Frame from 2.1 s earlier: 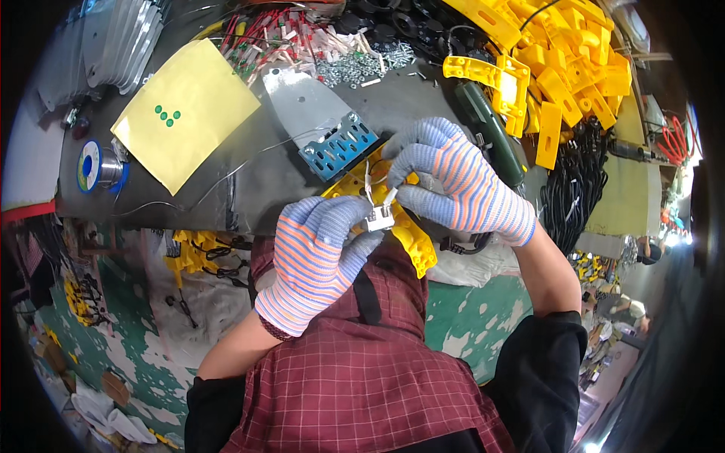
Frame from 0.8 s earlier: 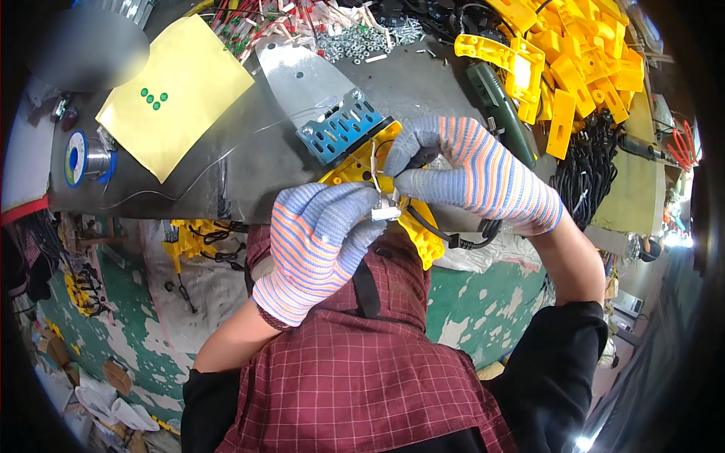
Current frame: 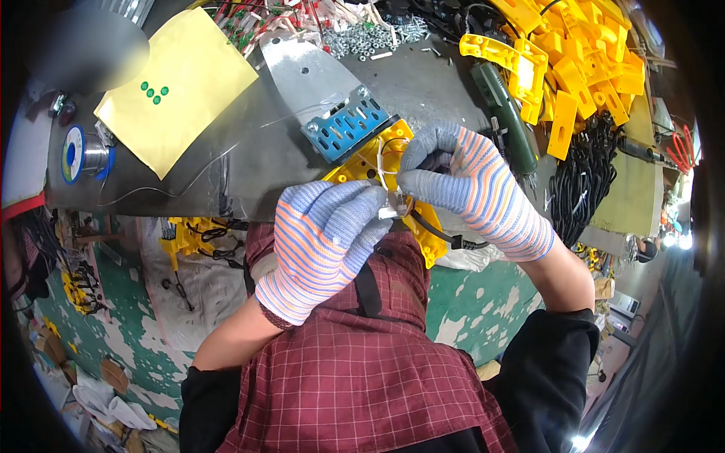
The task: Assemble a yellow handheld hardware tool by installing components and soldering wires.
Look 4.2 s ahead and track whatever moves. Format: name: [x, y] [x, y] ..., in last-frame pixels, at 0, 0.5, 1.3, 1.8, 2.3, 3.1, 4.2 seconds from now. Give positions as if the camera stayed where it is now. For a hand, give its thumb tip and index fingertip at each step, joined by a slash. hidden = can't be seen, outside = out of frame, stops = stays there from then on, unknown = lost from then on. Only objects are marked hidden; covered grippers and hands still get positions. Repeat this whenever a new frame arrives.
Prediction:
left hand: [382, 226]/[378, 197] [387, 229]/[378, 197] [380, 227]/[380, 199] [379, 223]/[378, 197] [377, 222]/[378, 197] [377, 222]/[366, 209] [376, 224]/[372, 211]
right hand: [409, 182]/[409, 174] [413, 175]/[404, 162] [399, 204]/[397, 181] [406, 196]/[402, 182] [377, 158]/[380, 148] [380, 175]/[388, 165] [399, 170]/[410, 166]

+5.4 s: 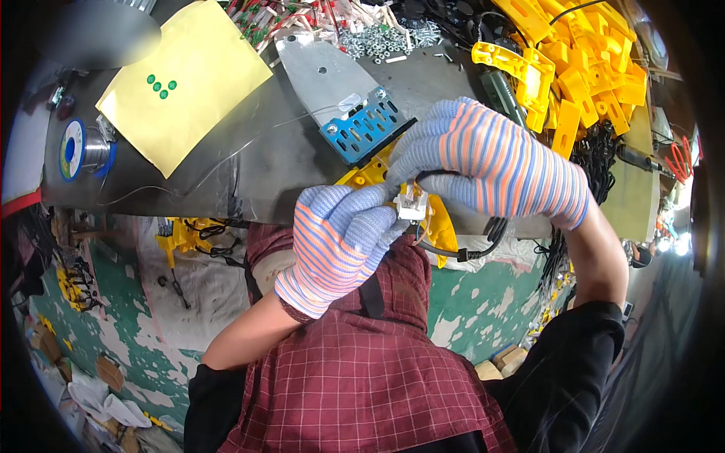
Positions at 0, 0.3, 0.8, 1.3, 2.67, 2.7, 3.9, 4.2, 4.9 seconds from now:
white thermostat switch: [411, 206] [412, 204] [413, 206] [412, 206] [379, 193] [379, 194] [377, 179] stops
left hand: [400, 228]/[390, 213] [396, 224]/[393, 206] [400, 228]/[390, 208] [396, 224]/[393, 206] [347, 185]/[380, 186] [346, 188]/[378, 188] [346, 166]/[372, 168] [347, 182]/[369, 176] [347, 179]/[371, 177]
right hand: [431, 182]/[402, 175] [419, 186]/[406, 180] [411, 189]/[398, 180] [412, 191]/[400, 184] [401, 221]/[406, 203] [399, 221]/[403, 201] [384, 217]/[403, 191] stops

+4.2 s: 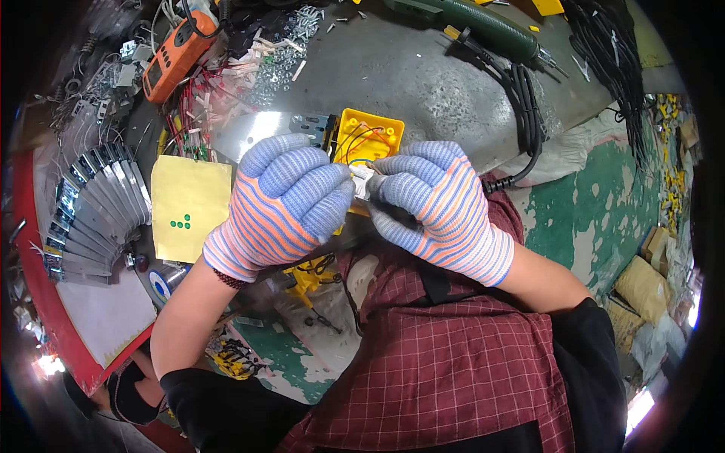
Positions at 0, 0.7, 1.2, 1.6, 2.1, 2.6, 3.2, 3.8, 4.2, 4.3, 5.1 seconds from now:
yellow tool housing with metal blade: [355, 142] [355, 142] [355, 142] [355, 165] [350, 171] [441, 139] [335, 202] [343, 198] [358, 192] [359, 193] [369, 198]
white thermostat switch: [360, 181] [358, 184] [359, 186] [364, 191] [364, 191] [364, 191] [364, 191] [366, 214] [369, 215] [368, 217] [362, 226]
black power cord with plug: [527, 116] [527, 116] [527, 116] [527, 114] [523, 102] [536, 91] [477, 121] [491, 96] stops
left hand: [327, 205]/[340, 189] [324, 204]/[341, 189] [324, 198]/[341, 176] [288, 181]/[316, 141] [313, 206]/[315, 161] [388, 196]/[401, 157] [332, 254]/[304, 215] [321, 259]/[310, 236] [326, 247]/[334, 224] [322, 247]/[327, 218] [329, 255]/[324, 214]
right hand: [376, 217]/[376, 185] [379, 218]/[371, 185] [389, 217]/[382, 184] [493, 203]/[480, 176] [494, 179]/[482, 157] [567, 162]/[566, 141] [477, 139]/[457, 111] [356, 238]/[363, 194] [365, 235]/[357, 199] [366, 232]/[354, 204] [360, 233]/[360, 212]

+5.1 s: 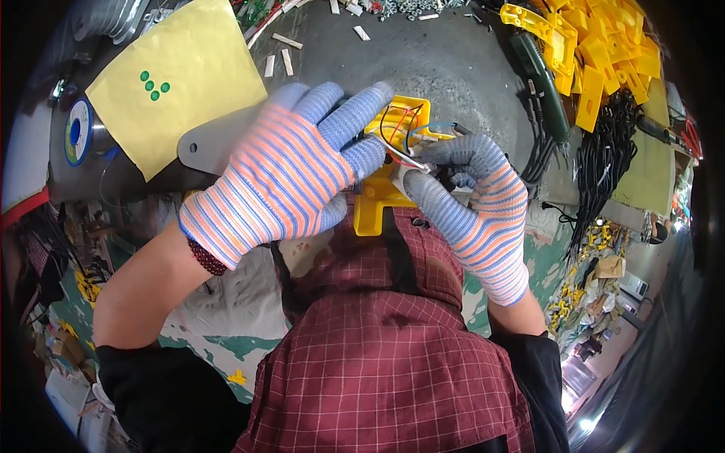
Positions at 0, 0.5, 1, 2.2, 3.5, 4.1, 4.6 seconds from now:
yellow tool housing with metal blade: [385, 159] [380, 171] [368, 165] [370, 156] [371, 171] [367, 166] [368, 152]
white thermostat switch: [408, 178] [402, 165] [393, 164] [399, 133] [405, 140] [401, 126] [400, 129]
left hand: [330, 194]/[360, 145] [332, 191]/[362, 140] [332, 183]/[368, 130] [322, 170]/[369, 112] [324, 159]/[371, 128] [339, 180]/[379, 114] [324, 170]/[359, 108]
right hand: [414, 182]/[425, 162] [407, 167]/[421, 150] [408, 175]/[410, 153] [405, 170]/[414, 146] [408, 179]/[417, 159] [412, 167]/[418, 144] [430, 161]/[407, 139]

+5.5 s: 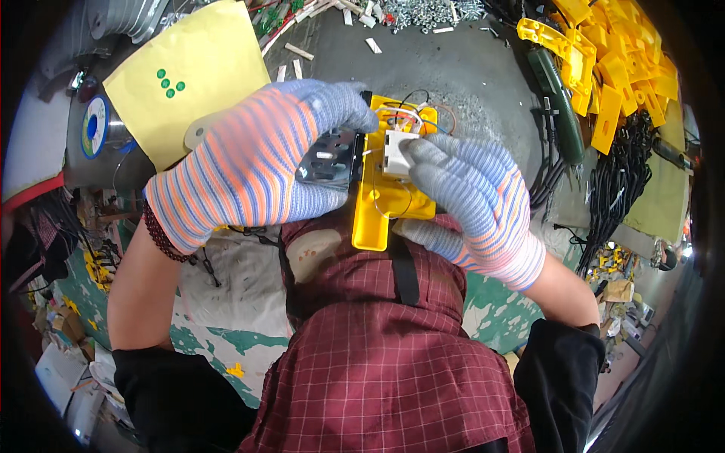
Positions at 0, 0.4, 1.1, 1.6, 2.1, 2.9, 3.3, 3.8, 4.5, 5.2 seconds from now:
yellow tool housing with metal blade: [372, 159] [372, 161] [375, 158] [375, 158] [375, 158] [375, 158] [404, 171] [406, 156] [424, 137] [365, 151]
white thermostat switch: [399, 153] [399, 158] [395, 158] [393, 162] [395, 156] [396, 155] [398, 138] [394, 148] hidden hidden
left hand: [332, 195]/[365, 122] [330, 195]/[363, 123] [351, 258]/[368, 221] [365, 229]/[357, 215] [364, 264]/[364, 221] [339, 235]/[361, 218] [369, 185]/[393, 165] [356, 180]/[395, 162] [419, 160]/[418, 122] [357, 189]/[340, 149]
right hand: [416, 229]/[410, 170] [419, 221]/[406, 176] [427, 208]/[411, 170] [424, 214]/[409, 181] [429, 210]/[412, 172] [431, 203]/[417, 172] [429, 197]/[422, 173] [488, 209]/[503, 192] [495, 158]/[503, 138] [483, 74]/[480, 61]

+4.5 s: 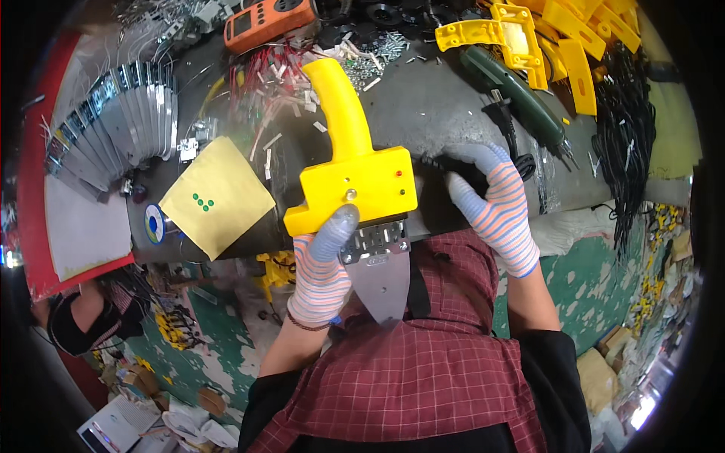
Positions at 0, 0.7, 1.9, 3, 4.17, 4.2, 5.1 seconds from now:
yellow tool housing with metal blade: [357, 193] [331, 212] [331, 209] [308, 210] stops
left hand: [355, 211]/[362, 178] [329, 239]/[323, 212] [329, 235]/[321, 209] [306, 237]/[297, 208] [308, 236]/[303, 206] [305, 236]/[301, 206] [302, 235]/[297, 206]
right hand: [451, 178]/[453, 157] [401, 116]/[402, 103] [357, 111]/[364, 101] [526, 179]/[534, 169] [547, 188]/[554, 182] [546, 186]/[554, 181] [559, 164]/[567, 157]

